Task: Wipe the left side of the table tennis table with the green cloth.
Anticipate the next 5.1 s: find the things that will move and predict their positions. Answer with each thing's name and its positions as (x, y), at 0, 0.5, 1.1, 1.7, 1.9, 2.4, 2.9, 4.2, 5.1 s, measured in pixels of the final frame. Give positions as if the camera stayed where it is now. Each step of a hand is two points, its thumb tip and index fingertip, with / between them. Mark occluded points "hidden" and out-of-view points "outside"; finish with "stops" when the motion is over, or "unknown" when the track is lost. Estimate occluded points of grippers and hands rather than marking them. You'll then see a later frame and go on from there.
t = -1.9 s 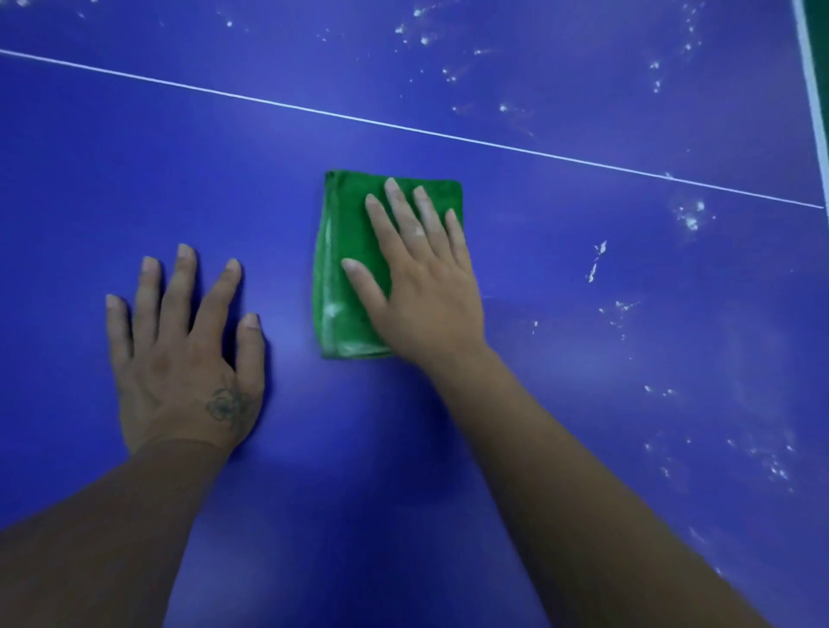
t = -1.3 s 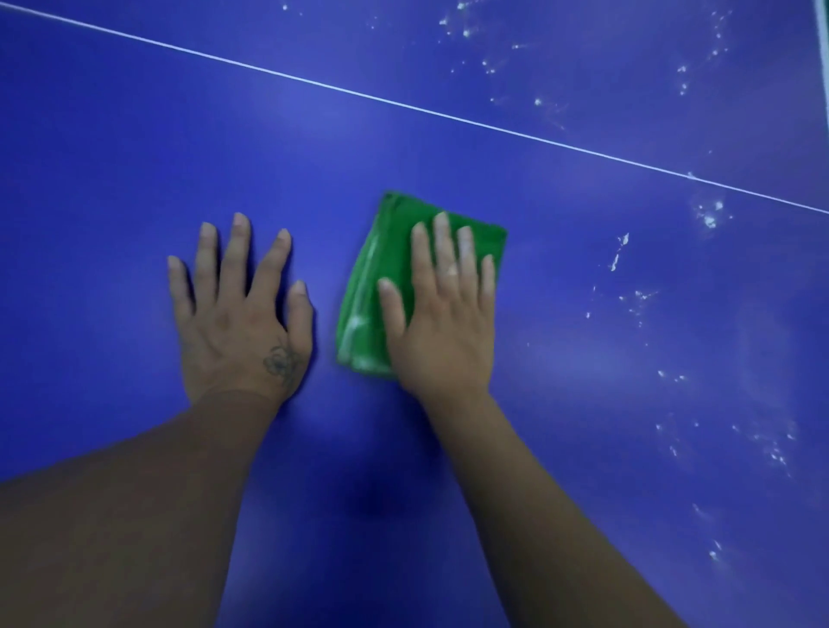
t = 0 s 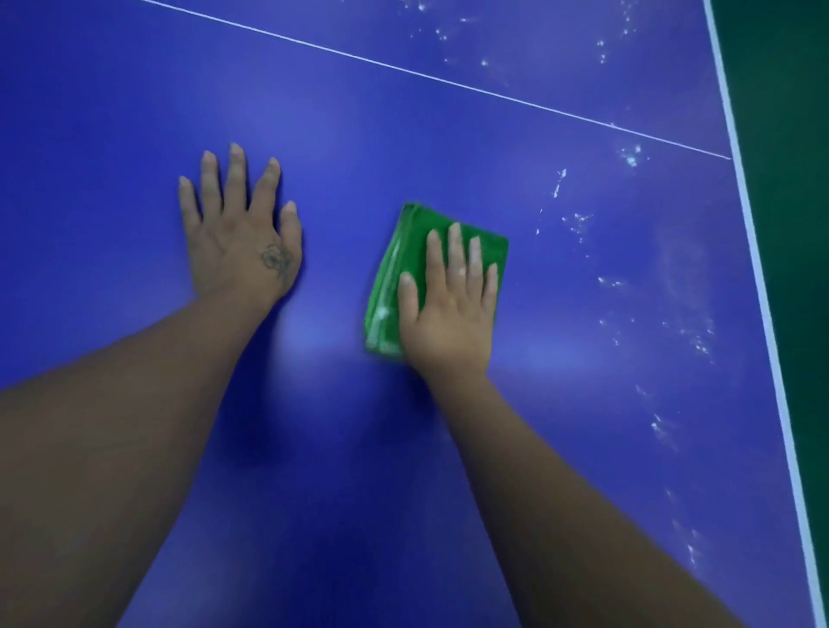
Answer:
folded green cloth: (434, 287) (540, 432) (561, 501) (484, 505) (533, 592) (576, 624) (654, 524) (667, 478) (569, 320)
left hand: (285, 205)/(260, 158) (358, 431)/(321, 380) (353, 424)/(322, 378) (358, 427)/(326, 380) (359, 432)/(327, 384) (376, 461)/(335, 412) (424, 490)/(385, 435) (429, 440)/(378, 414) (424, 439)/(377, 412)
right hand: (410, 275)/(442, 234) (516, 426)/(538, 375) (535, 499)/(547, 441) (455, 502)/(476, 442) (506, 595)/(517, 532) (528, 591)/(553, 539) (615, 512)/(625, 453) (625, 497)/(623, 436) (531, 320)/(526, 275)

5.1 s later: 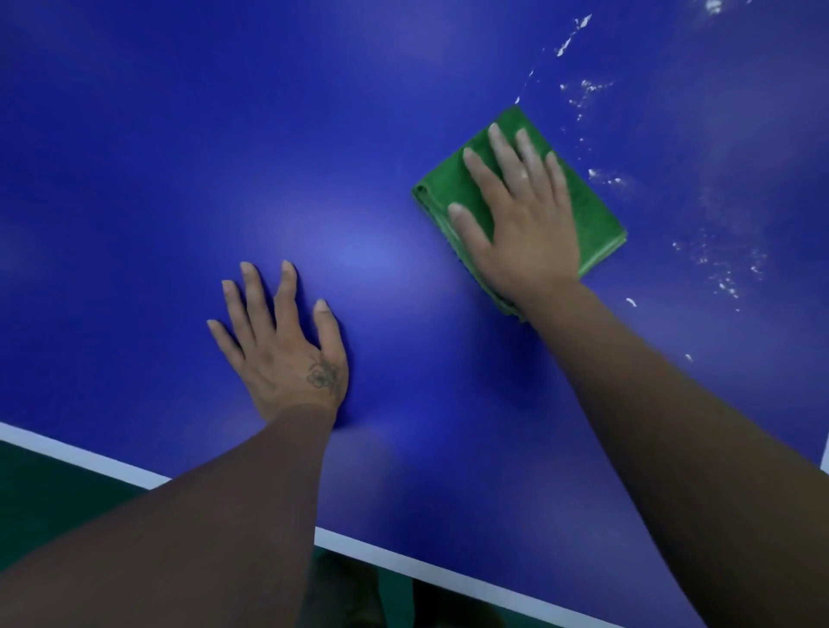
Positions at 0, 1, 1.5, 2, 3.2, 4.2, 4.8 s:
folded green cloth: (519, 214) (504, 238) (495, 254) (486, 83) (692, 30) (508, 134) (562, 217)
left hand: (312, 303)/(273, 268) (314, 306)/(275, 268) (352, 163)/(319, 112) (362, 124)/(333, 76) (360, 121)/(333, 75) (360, 128)/(333, 80) (367, 131)/(335, 83)
right hand: (461, 203)/(476, 151) (471, 225)/(491, 191) (459, 249)/(494, 190) (452, 64)/(498, 8) outside (476, 111)/(526, 62) (530, 193)/(588, 144)

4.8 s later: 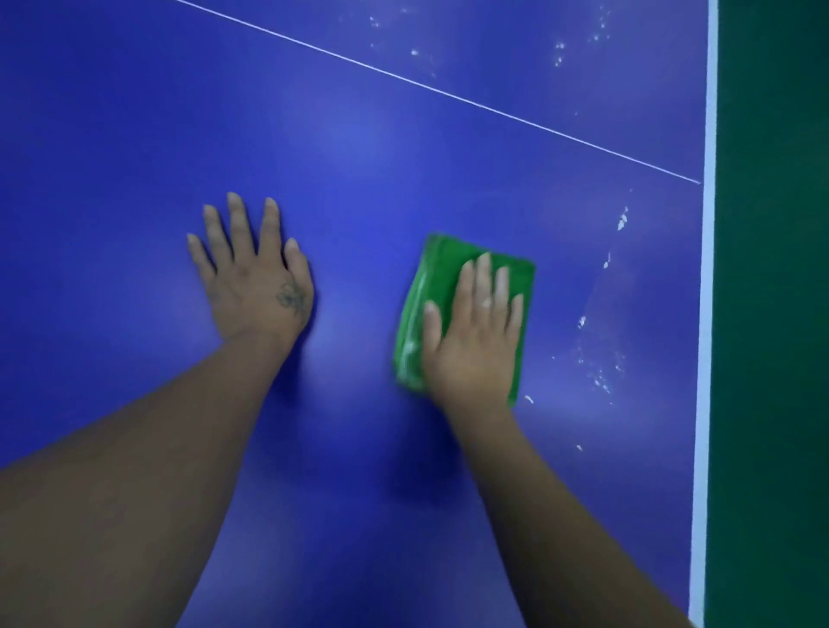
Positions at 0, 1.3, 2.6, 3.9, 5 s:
folded green cloth: (464, 324) (432, 268) (521, 446) outside (620, 488)
left hand: (288, 242)/(259, 199) (328, 379)/(296, 335) (328, 384)/(297, 342) (336, 399)/(299, 348) (460, 509)/(407, 473)
right hand: (435, 303)/(480, 265) (397, 245)/(422, 204) (474, 423)/(502, 379) outside/(579, 597) (580, 491)/(589, 428)

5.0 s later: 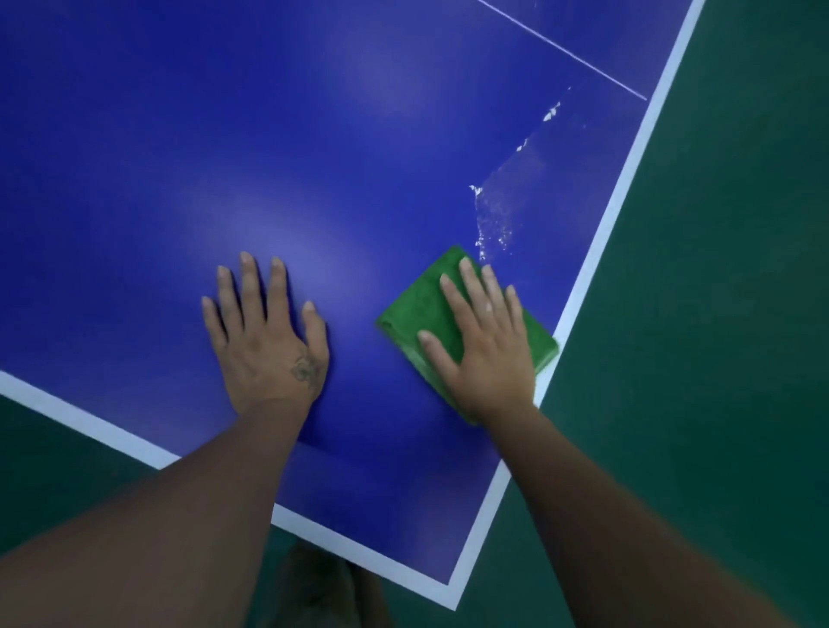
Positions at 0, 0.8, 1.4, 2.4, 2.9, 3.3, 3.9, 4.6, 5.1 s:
folded green cloth: (466, 335) (462, 390) (477, 287) (431, 281) (544, 205) (485, 230) (542, 94) (590, 78) (601, 38)
left hand: (301, 302)/(261, 259) (303, 299)/(264, 259) (305, 298)/(266, 258) (303, 294)/(268, 256) (306, 293)/(270, 254) (308, 268)/(261, 242) (419, 202)/(370, 183) (419, 203)/(369, 184) (466, 132)/(418, 114)
right hand: (427, 329)/(453, 277) (422, 393)/(438, 332) (443, 288)/(466, 234) (394, 273)/(424, 224) (513, 210)/(519, 159) (449, 233)/(464, 179) (513, 79)/(530, 42) (562, 75)/(571, 29) (575, 30)/outside

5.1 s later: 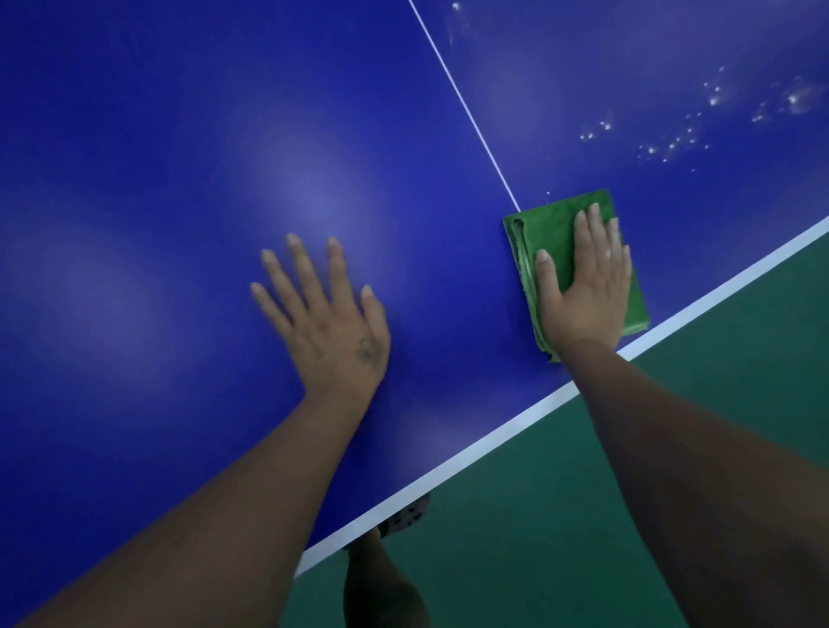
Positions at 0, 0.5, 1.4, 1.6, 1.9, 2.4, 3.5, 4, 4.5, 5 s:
folded green cloth: (575, 273) (607, 235) (623, 263) (643, 212) (670, 170) (615, 264) (599, 107) (684, 174) (666, 94) (736, 190)
left hand: (359, 288)/(318, 241) (445, 256)/(405, 209) (446, 252)/(407, 206) (442, 252)/(403, 208) (442, 256)/(403, 210) (443, 257)/(405, 213) (469, 248)/(418, 224) (591, 242)/(537, 234) stops
right hand: (550, 250)/(593, 214) (581, 212)/(621, 175) (591, 262)/(617, 210) (612, 215)/(627, 161) (641, 170)/(653, 118) (582, 273)/(593, 216) (573, 118)/(568, 58) (658, 198)/(645, 143) (642, 111)/(628, 55) (708, 210)/(697, 156)

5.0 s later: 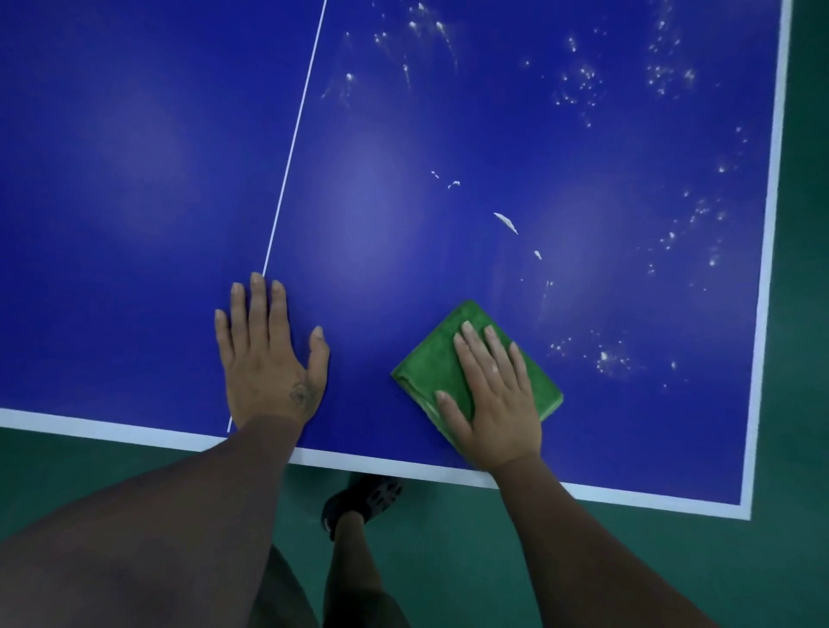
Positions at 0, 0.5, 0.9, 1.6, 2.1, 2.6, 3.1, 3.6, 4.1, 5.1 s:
folded green cloth: (477, 385) (517, 302) (430, 281) (514, 357) (477, 328) (639, 369) (640, 362) (688, 368) (610, 439) (713, 417)
left hand: (310, 329)/(263, 284) (311, 328)/(263, 283) (308, 326)/(264, 283) (306, 329)/(263, 284) (311, 327)/(267, 283) (451, 357)/(404, 333) (486, 361)/(446, 334) stops
right hand: (444, 384)/(467, 332) (485, 300)/(511, 253) (393, 267)/(432, 224) (496, 332)/(544, 314) (448, 313)/(488, 276) (612, 356)/(640, 318) (616, 351)/(643, 313) (659, 371)/(667, 322) (576, 442)/(590, 392) (686, 407)/(684, 372)

